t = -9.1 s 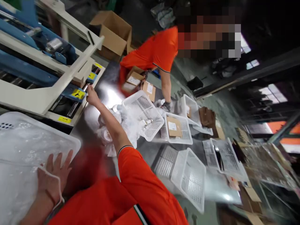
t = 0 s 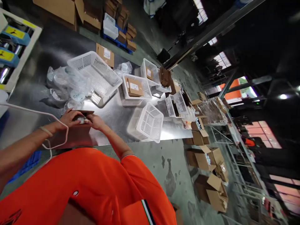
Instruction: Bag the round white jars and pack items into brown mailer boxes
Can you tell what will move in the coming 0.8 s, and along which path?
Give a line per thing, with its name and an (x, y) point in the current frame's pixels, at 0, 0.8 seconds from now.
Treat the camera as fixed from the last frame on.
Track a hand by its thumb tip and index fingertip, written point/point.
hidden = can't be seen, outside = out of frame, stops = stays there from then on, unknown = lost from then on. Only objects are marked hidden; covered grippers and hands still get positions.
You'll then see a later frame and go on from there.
right hand: (84, 122)/(84, 120) (86, 126)/(89, 115)

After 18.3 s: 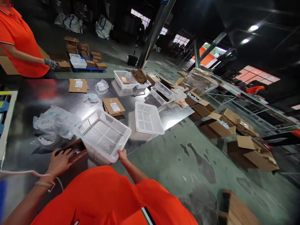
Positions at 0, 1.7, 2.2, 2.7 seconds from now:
brown mailer box: (73, 155) hidden (65, 153) (65, 154)

